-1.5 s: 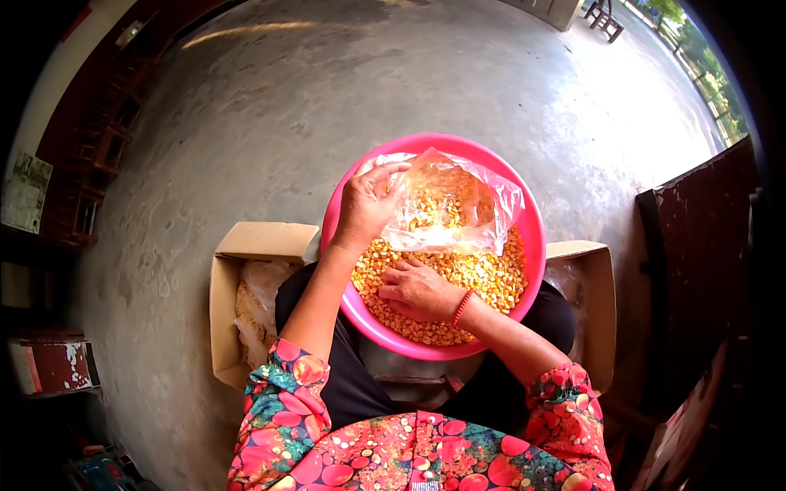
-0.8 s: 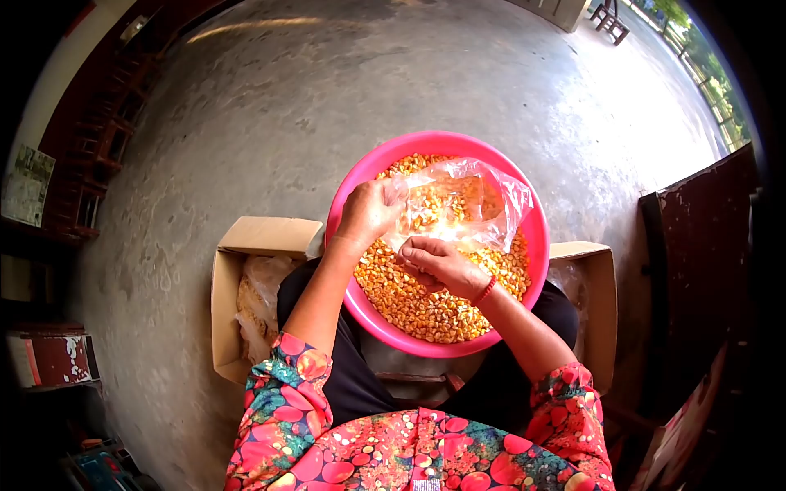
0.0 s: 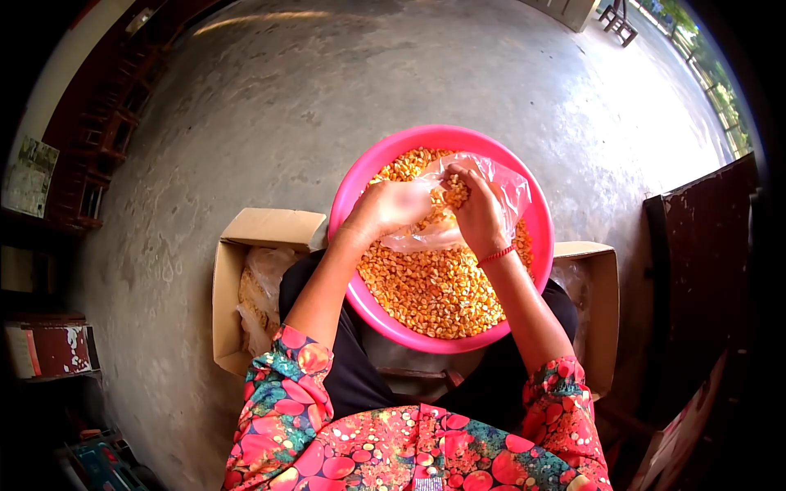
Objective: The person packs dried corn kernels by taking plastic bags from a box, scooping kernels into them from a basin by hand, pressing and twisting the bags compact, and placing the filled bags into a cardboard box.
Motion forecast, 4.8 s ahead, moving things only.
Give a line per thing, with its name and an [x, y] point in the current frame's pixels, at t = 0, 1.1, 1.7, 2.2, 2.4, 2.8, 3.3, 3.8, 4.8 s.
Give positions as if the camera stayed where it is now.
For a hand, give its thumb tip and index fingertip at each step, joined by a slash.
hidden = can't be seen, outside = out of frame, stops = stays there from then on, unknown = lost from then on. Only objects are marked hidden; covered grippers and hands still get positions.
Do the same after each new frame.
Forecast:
left hand: [425, 210]/[418, 200] [411, 193]/[424, 186] [407, 194]/[411, 181] [412, 212]/[417, 174] [413, 226]/[410, 161] [420, 240]/[409, 155] [411, 221]/[404, 159] [401, 201]/[410, 174] [388, 186]/[397, 186]
right hand: [470, 172]/[452, 166] [403, 297]/[399, 292] [398, 284]/[410, 289] [470, 176]/[463, 185] [491, 168]/[477, 164] [487, 168]/[470, 169] [408, 278]/[413, 274] [399, 298]/[406, 294] [455, 176]/[432, 168]

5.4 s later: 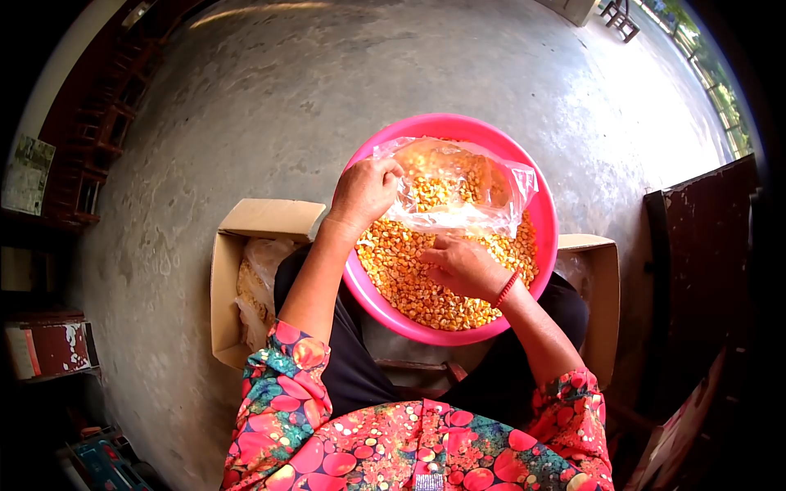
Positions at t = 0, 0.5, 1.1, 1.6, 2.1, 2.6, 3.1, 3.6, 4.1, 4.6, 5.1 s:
left hand: [391, 175]/[398, 172] [396, 169]/[405, 154] [407, 178]/[410, 164] [408, 182]/[413, 167] [405, 185]/[408, 152] [416, 208]/[421, 142] [410, 194]/[407, 137] [445, 200]/[443, 172] [438, 256]/[448, 256] [436, 252]/[442, 246] [409, 166]/[409, 129]
right hand: [430, 270]/[427, 262] [423, 286]/[423, 284] [419, 248]/[421, 264] [482, 157]/[466, 151] [432, 261]/[431, 258] [426, 291]/[426, 278] [425, 263]/[430, 275] [490, 173]/[480, 181] [490, 165]/[472, 163] [455, 254]/[458, 267] [448, 264]/[455, 262]

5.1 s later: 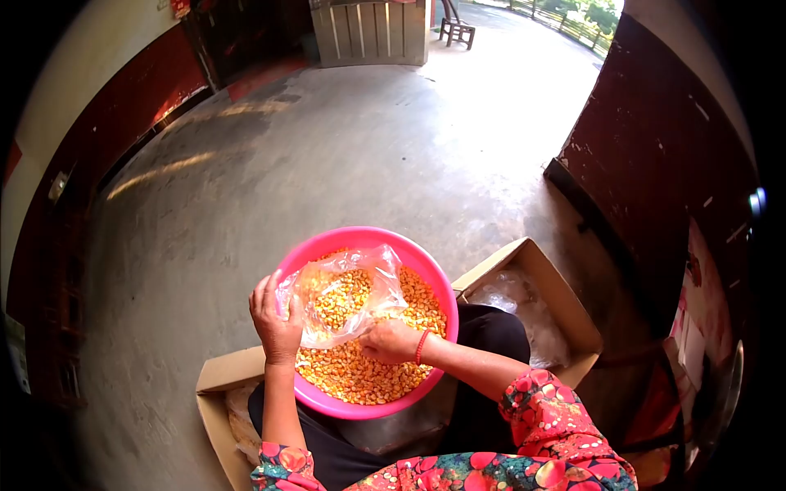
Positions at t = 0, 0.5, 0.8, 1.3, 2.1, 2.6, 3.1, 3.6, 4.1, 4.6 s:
left hand: [293, 298]/[278, 273] [314, 311]/[290, 282] [311, 300]/[291, 274] [300, 294]/[299, 298] [316, 314]/[303, 307] [314, 309]/[299, 288] [305, 298]/[300, 289] [313, 300]/[314, 300] [308, 290]/[311, 297] [298, 285]/[304, 294]
right hand: [366, 351]/[373, 346] [354, 365]/[355, 363] [338, 368]/[341, 373] [350, 277]/[345, 282] [340, 371]/[331, 368] [344, 387]/[346, 383] [328, 368]/[339, 377] [347, 272]/[343, 283] [337, 290]/[335, 288] [349, 347]/[350, 346]

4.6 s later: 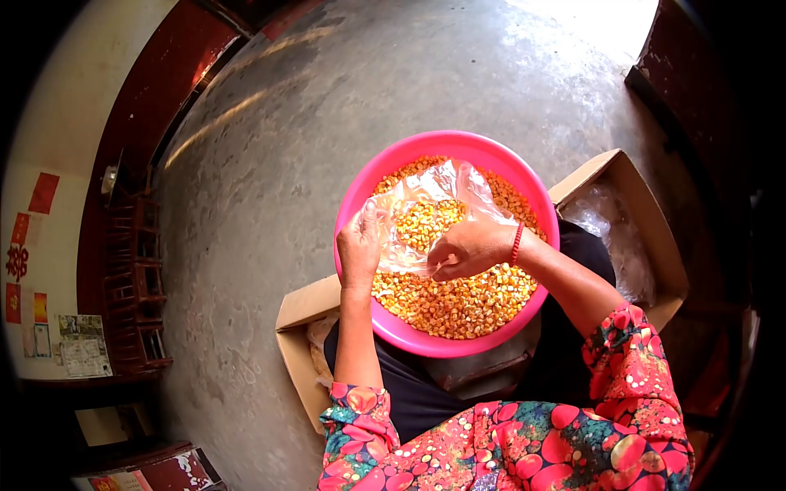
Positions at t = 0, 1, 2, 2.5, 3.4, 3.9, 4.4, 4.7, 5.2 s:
left hand: [372, 205]/[381, 214] [367, 211]/[358, 185] [369, 225]/[374, 195] [372, 225]/[378, 192] [368, 228]/[374, 194] [371, 229]/[377, 196] [377, 221]/[380, 198] [380, 222]/[382, 197] [372, 228]/[377, 196]
right hand: [437, 274]/[438, 271] [424, 326]/[421, 321] [413, 310]/[424, 326] [412, 191]/[401, 183] [427, 321]/[420, 315] [406, 291]/[416, 306] [407, 205]/[409, 223] [428, 177]/[419, 186] [397, 268]/[411, 282]

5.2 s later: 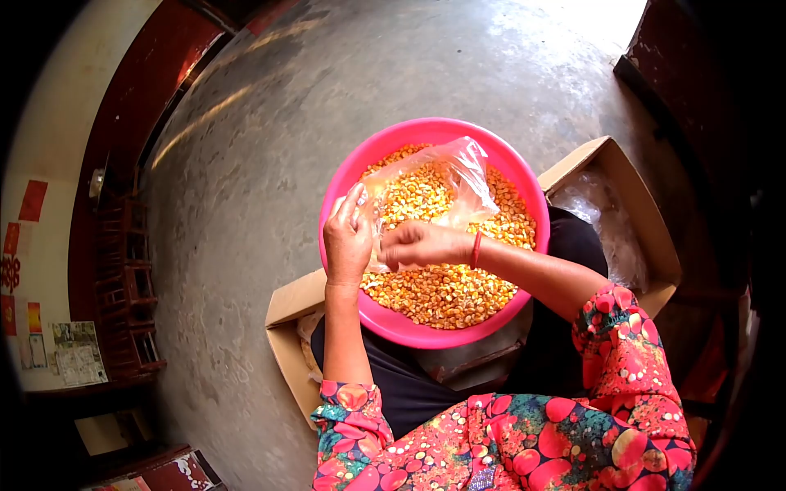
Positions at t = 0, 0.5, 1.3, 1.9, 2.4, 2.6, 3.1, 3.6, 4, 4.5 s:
clear plastic bag: [426, 196] [424, 203] [424, 198] [418, 211] [425, 197] [425, 204] [425, 205] [425, 205] [416, 214] [418, 213]
right hand: [382, 258]/[397, 271] [415, 316]/[421, 309] [388, 275]/[404, 290] [405, 167]/[402, 180] [388, 276]/[384, 280] [407, 300]/[411, 297] [422, 316]/[429, 310] [399, 284]/[406, 297] [405, 168]/[399, 186] [399, 187]/[400, 204]

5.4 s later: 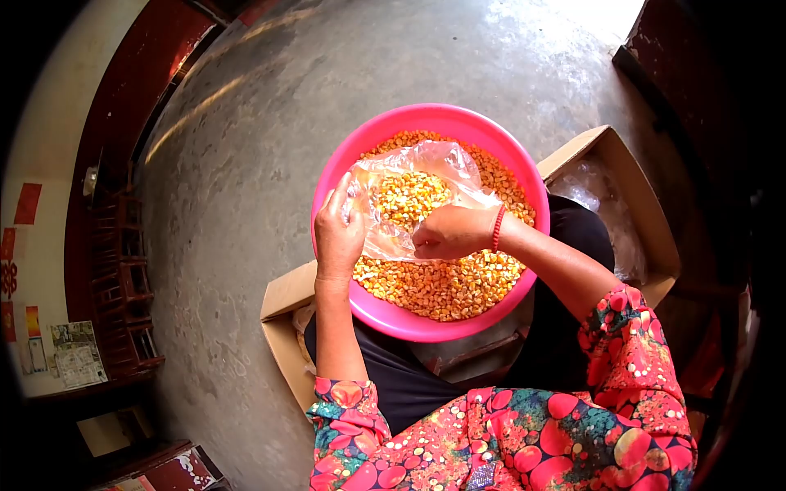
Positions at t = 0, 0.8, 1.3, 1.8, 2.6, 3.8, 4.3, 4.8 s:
right hand: [423, 253]/[429, 252] [420, 309]/[417, 307] [416, 293]/[423, 290] [384, 272]/[409, 289] [389, 186]/[384, 207] [399, 295]/[407, 286] [397, 173]/[395, 189] [391, 213]/[385, 226]

